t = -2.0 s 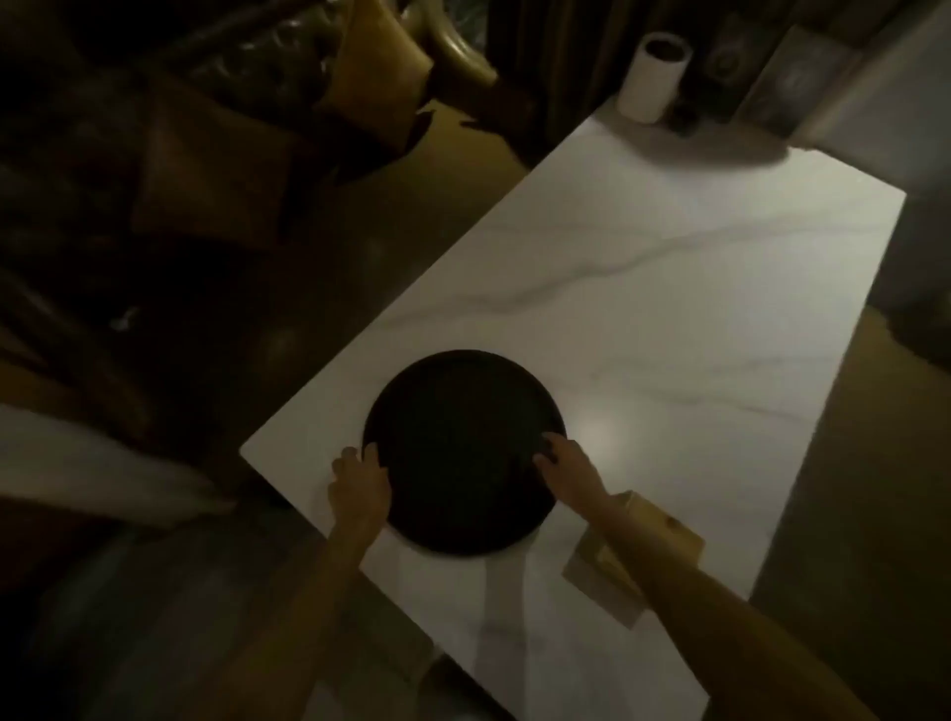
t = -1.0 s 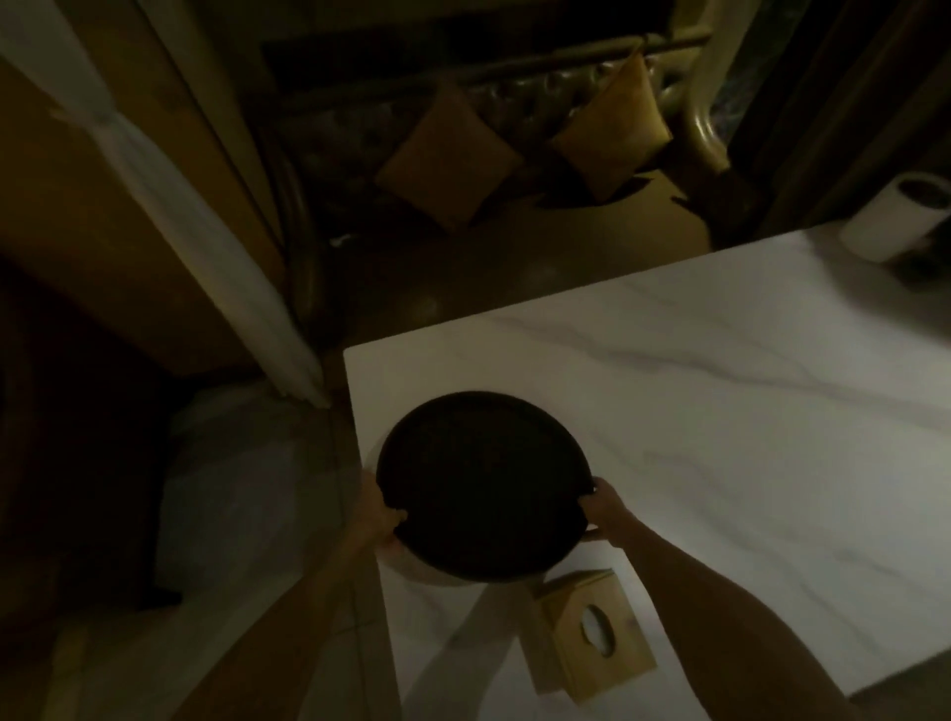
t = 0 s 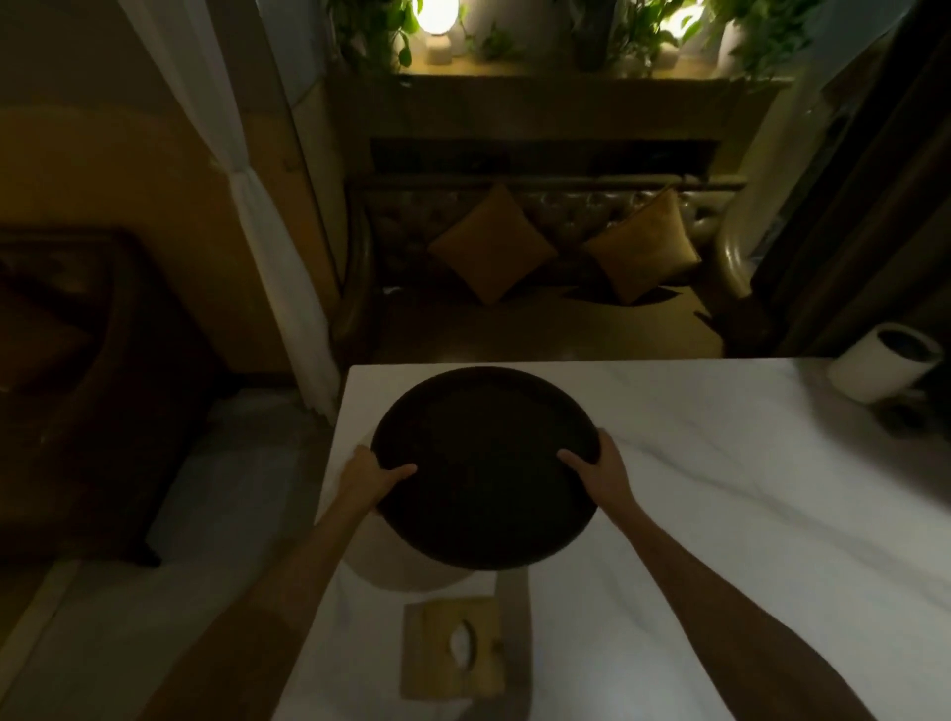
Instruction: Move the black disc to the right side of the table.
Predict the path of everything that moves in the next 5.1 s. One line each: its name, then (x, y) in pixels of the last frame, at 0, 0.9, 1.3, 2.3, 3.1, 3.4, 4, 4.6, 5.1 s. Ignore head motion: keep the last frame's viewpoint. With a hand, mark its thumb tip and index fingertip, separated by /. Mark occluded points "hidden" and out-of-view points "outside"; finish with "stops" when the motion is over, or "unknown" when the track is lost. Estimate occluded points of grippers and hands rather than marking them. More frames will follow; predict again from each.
black round tray (disc): (486, 467) (698, 472) (814, 481) (859, 564) (868, 556) (867, 552) (869, 548) (864, 546) (866, 535)
left hand: (421, 468)/(371, 455) (704, 459)/(631, 428) (873, 464)/(794, 441) (881, 511)/(831, 496) (930, 562)/(883, 503) (929, 558)/(888, 502) (930, 552)/(889, 497) (920, 553)/(881, 500) (883, 517)/(858, 497)
right hand: (556, 450)/(575, 434) (840, 483)/(872, 472) outside outside outside outside outside outside outside

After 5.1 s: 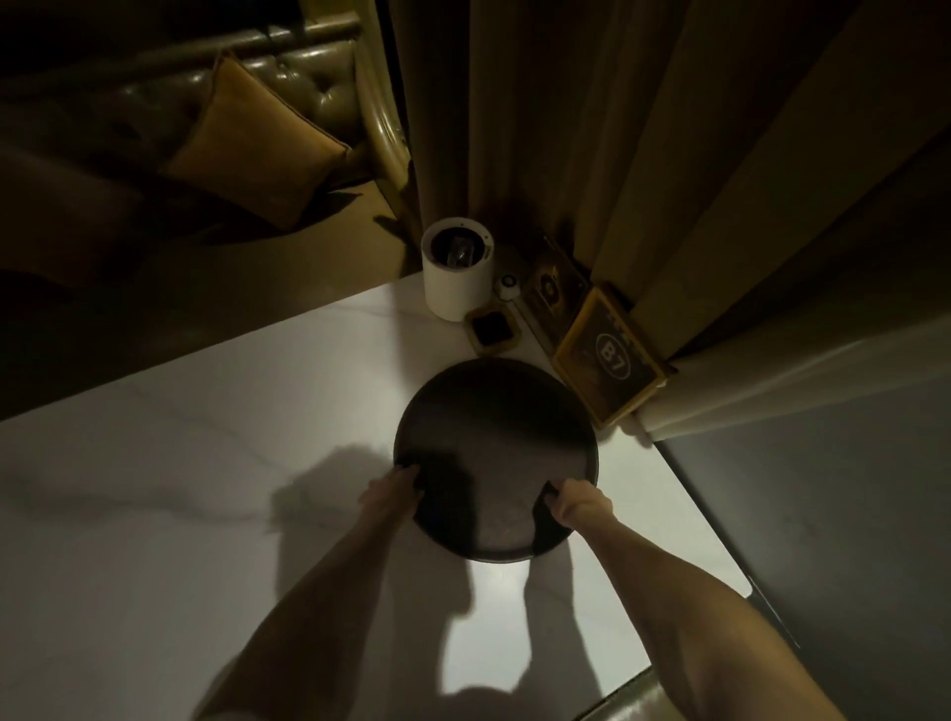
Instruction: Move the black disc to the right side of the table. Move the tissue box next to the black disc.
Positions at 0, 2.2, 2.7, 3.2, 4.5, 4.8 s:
wooden tissue box: hidden outside outside (295, 705) (659, 558) (663, 558)
left hand: (420, 493)/(413, 466) outside outside outside/(255, 672) (648, 584)/(630, 559) (643, 598)/(626, 565)
right hand: (546, 493)/(553, 492) outside outside (318, 687)/(328, 644) (668, 528)/(651, 498) (690, 583)/(687, 539)

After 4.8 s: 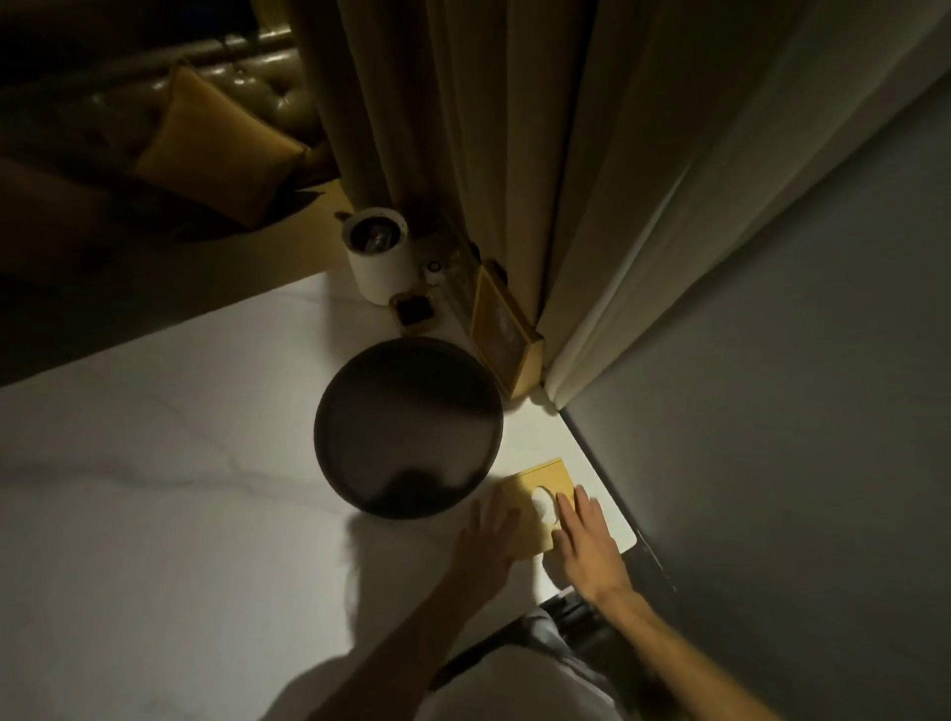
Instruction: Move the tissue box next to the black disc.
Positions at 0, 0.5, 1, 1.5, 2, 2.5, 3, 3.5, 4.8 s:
wooden tissue box: (539, 507) (546, 495) (558, 459) (557, 450) (558, 448) (558, 448) stops
left hand: (520, 543)/(512, 516) (475, 553)/(502, 509) (502, 522)/(519, 479) (521, 522)/(525, 466) (519, 515)/(522, 465) (503, 517)/(521, 467) (507, 507)/(524, 462) (511, 497)/(528, 458) (520, 469)/(529, 443)
right hand: (556, 527)/(561, 489) (539, 545)/(565, 511) (559, 500)/(580, 482) (555, 490)/(574, 466) (560, 494)/(575, 459) (559, 494)/(575, 459) (558, 488)/(572, 456) (554, 497)/(562, 464) (567, 482)/(562, 465)

